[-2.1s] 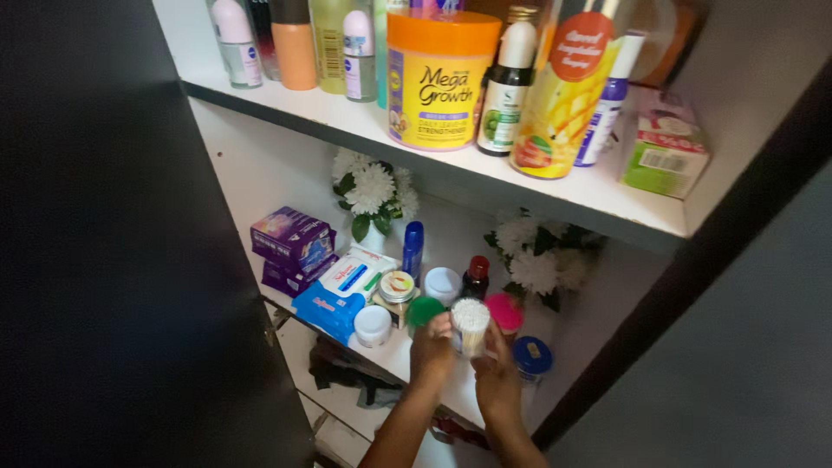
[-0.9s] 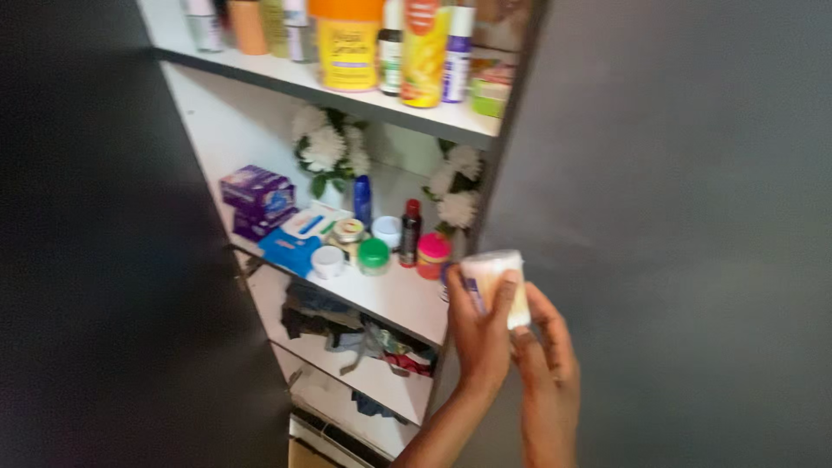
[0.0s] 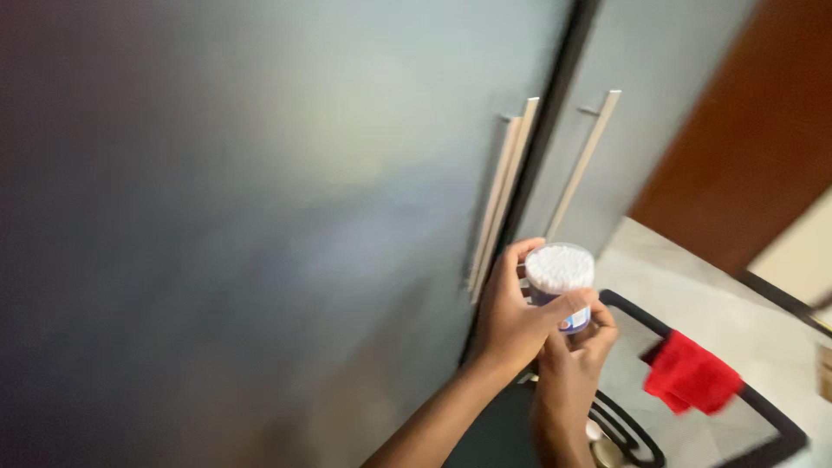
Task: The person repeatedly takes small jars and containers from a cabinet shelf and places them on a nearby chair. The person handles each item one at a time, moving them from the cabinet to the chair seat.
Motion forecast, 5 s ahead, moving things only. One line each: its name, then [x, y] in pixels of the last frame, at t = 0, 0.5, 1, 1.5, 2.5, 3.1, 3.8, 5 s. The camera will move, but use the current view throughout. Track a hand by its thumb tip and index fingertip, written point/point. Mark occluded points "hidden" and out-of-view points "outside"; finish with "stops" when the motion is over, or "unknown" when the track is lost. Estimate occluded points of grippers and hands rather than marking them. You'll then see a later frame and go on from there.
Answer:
clear tub of cotton swabs: [560, 282] [610, 299] [612, 346] [636, 377] [637, 400] [584, 441] [560, 446] [609, 403]
left hand: [588, 293]/[542, 241] [629, 311]/[604, 262] [630, 368]/[615, 318] [643, 405]/[639, 346] [651, 412]/[653, 361] [578, 440]/[591, 408] [554, 450]/[557, 420] [606, 323]/[630, 329]
right hand: [553, 315]/[584, 301] [590, 336]/[629, 336] [659, 370]/[640, 361] [678, 411]/[664, 396] [666, 438]/[659, 431] [590, 460]/[598, 454] [562, 453]/[570, 447] [694, 397]/[681, 373]

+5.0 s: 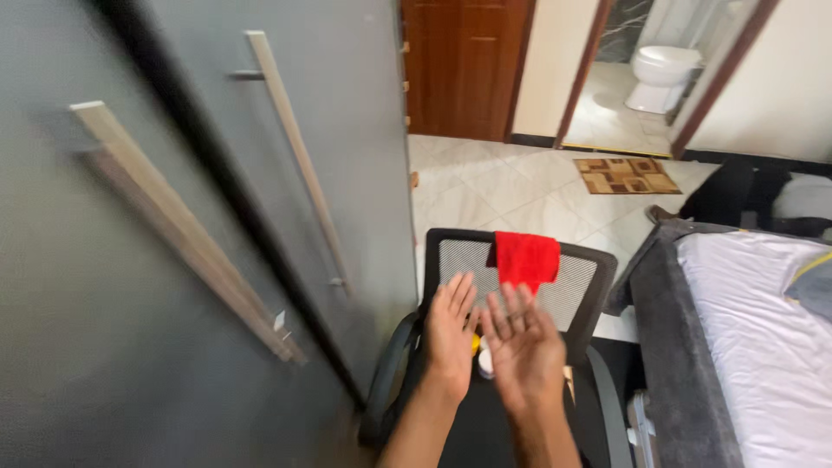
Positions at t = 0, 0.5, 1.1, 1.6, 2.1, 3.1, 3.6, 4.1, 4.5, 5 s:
left hand: [438, 288]/[462, 272] [339, 338]/[377, 288] outside unknown
right hand: [539, 307]/[519, 285] [511, 311]/[483, 279] outside unknown

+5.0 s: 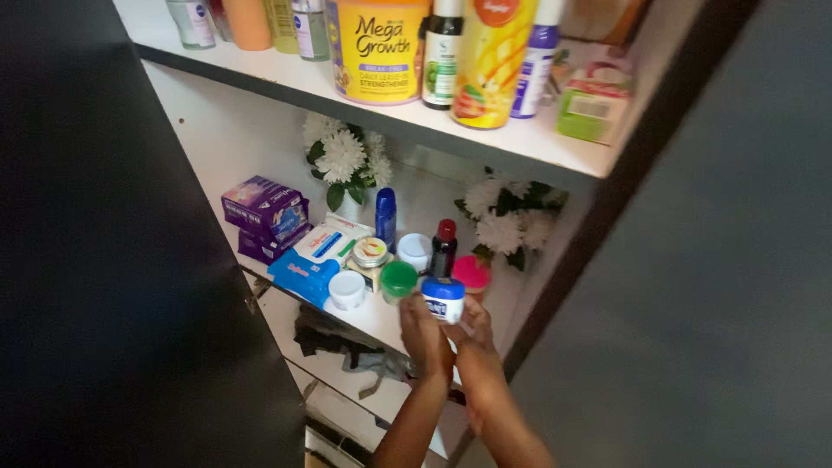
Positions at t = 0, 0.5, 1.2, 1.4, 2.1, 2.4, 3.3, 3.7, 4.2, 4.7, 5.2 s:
jar with blue lid: [443, 299] [647, 421] outside hidden hidden hidden outside outside outside stops
left hand: [417, 298]/[430, 299] [590, 431]/[587, 391] unknown
right hand: [451, 324]/[462, 301] [640, 466]/[654, 399] outside unknown

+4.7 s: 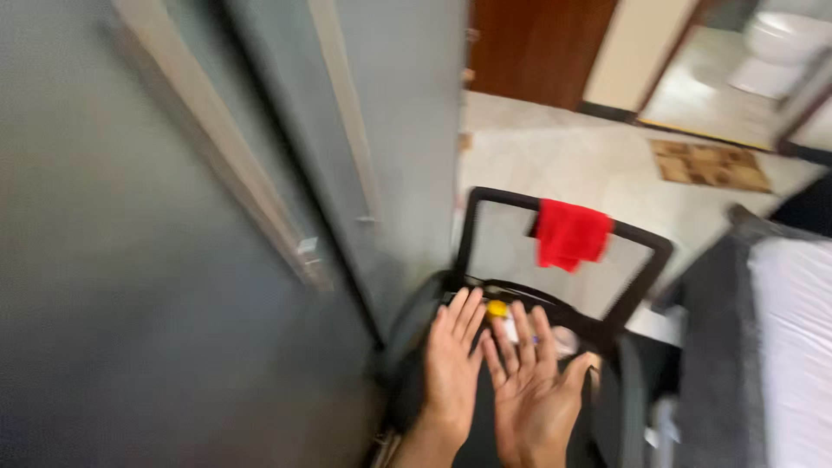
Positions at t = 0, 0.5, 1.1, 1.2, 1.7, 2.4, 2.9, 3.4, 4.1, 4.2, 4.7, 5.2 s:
yellow jar with pink lid: hidden hidden outside outside outside outside outside outside outside outside outside [278, 445]
left hand: [439, 314]/[468, 290] [123, 384]/[201, 295] unknown
right hand: [595, 356]/[534, 313] [387, 333]/[304, 276] unknown

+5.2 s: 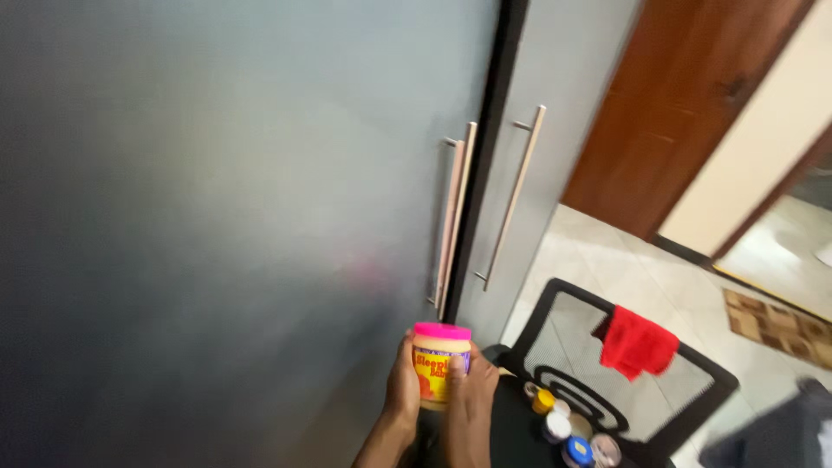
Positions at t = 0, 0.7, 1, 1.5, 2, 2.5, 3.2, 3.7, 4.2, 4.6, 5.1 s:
yellow jar with pink lid: [441, 365] [533, 400] [540, 419] [527, 399] [507, 373] [515, 370] stops
left hand: [405, 334]/[436, 344] [543, 382]/[529, 364] [549, 414]/[531, 389] [520, 407]/[514, 381] [509, 379]/[503, 373] [522, 378]/[504, 361] [495, 298]/[502, 288] [337, 395]/[352, 354] outside outside outside
right hand: [454, 357]/[453, 346] [553, 406]/[548, 399] [548, 426]/[550, 417] [529, 406]/[529, 401] [514, 382]/[510, 376] [533, 370]/[529, 365] [548, 322]/[519, 311] [442, 360]/[398, 353] outside outside outside

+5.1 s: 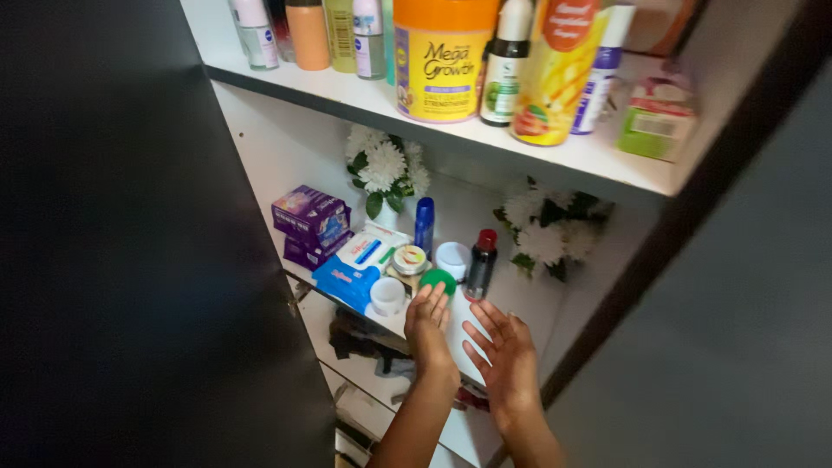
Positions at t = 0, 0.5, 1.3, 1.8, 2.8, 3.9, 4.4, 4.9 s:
jar with green lid: [438, 285] [438, 285] [436, 284] [437, 300] [512, 411] outside outside outside
left hand: [425, 301]/[428, 286] [431, 285]/[420, 274] [438, 293]/[410, 291] [435, 309]/[427, 293] [483, 367]/[500, 358] outside outside outside
right hand: [512, 316]/[481, 306] [464, 287]/[465, 291] [456, 290]/[462, 290] [450, 322]/[455, 301] [562, 439]/[540, 399] outside outside outside

